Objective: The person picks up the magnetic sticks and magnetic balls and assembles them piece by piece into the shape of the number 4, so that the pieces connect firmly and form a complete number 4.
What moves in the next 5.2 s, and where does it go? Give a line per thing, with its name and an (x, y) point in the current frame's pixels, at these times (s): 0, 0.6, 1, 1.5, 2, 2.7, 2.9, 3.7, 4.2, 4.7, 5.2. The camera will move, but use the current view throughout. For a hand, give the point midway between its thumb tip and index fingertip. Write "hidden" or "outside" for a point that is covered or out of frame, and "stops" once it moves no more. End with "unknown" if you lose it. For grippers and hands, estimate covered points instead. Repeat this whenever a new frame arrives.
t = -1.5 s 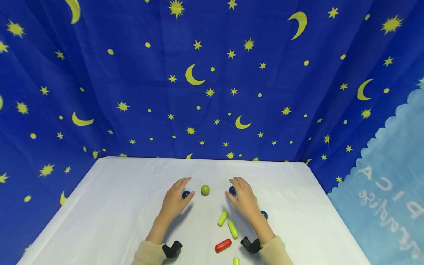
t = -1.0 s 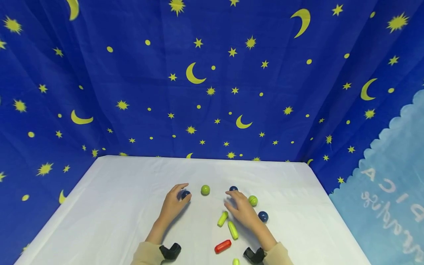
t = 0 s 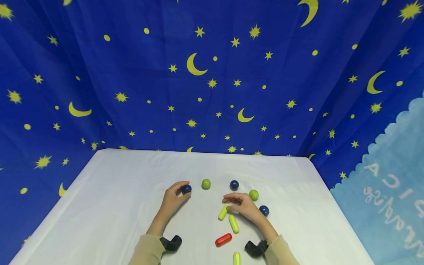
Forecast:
dark blue magnetic ball: (187, 189) (188, 190) (188, 191) (192, 193) (199, 196) (205, 198) stops
yellow-green magnetic stick: (223, 213) (222, 212) (220, 211) (223, 201) (219, 197) stops
left hand: (188, 189) (189, 190) (189, 190) (193, 192) (201, 196) (206, 197) stops
right hand: (224, 203) (222, 207) (222, 207) (225, 201) (222, 198) (220, 199) (219, 199) (221, 197) (225, 188) (232, 180) (232, 182)

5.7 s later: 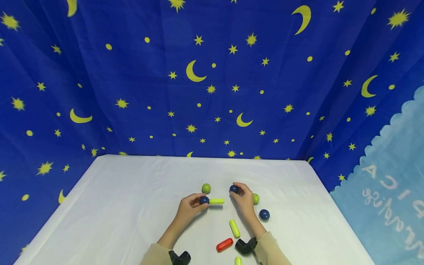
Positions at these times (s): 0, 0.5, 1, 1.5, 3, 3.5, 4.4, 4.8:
dark blue magnetic ball: (205, 201) (202, 198) (199, 196) (198, 195) (199, 194) (198, 197) (207, 208) (211, 214)
yellow-green magnetic stick: (217, 201) (215, 199) (211, 196) (210, 194) (211, 195) (210, 196) (215, 199) (216, 201)
dark blue magnetic ball: (234, 189) (234, 190) (232, 190) (227, 192) (223, 195) (222, 195) (223, 191) (220, 191)
left hand: (205, 201) (203, 197) (200, 194) (198, 193) (199, 194) (201, 197) (209, 207) (212, 211)
right hand: (230, 188) (230, 190) (229, 189) (224, 191) (220, 195) stops

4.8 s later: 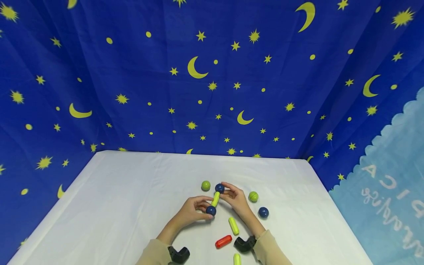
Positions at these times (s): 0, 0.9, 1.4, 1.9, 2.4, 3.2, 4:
dark blue magnetic ball: (220, 188) (212, 192) stops
right hand: (219, 190) (213, 192) (213, 193) (215, 194) (222, 197) (231, 217) (229, 219)

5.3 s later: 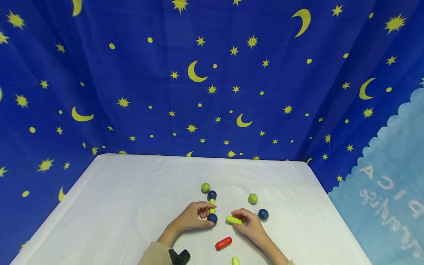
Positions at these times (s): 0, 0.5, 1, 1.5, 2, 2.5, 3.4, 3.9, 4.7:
yellow-green magnetic stick: (234, 220) (233, 218) (229, 216) (226, 217) stops
right hand: (230, 220) (230, 216) (226, 214) (223, 216) (224, 215) (231, 206) (258, 201) (256, 205) (256, 211)

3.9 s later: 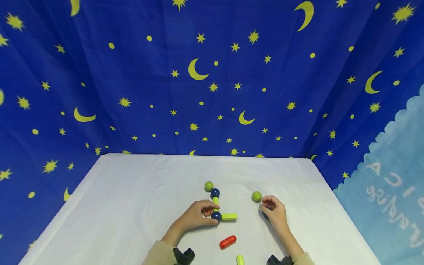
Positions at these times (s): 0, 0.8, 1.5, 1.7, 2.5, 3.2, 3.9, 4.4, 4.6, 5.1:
dark blue magnetic ball: (266, 213) (267, 211) (260, 209) (258, 210) (246, 211) (241, 214) stops
right hand: (260, 204) (259, 210) (255, 208) (253, 209) (241, 211) (236, 214) (236, 215) (242, 211) (242, 213) (237, 225)

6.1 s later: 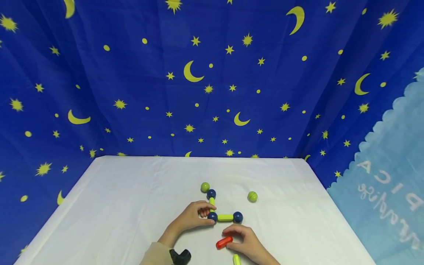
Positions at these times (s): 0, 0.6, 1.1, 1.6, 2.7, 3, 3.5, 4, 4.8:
red magnetic stick: (224, 242) (225, 238) (234, 220) (239, 207) (236, 203) stops
right hand: (222, 238) (221, 238) (231, 220) (237, 208) (235, 203) (235, 203) (235, 203) (237, 202) (250, 194)

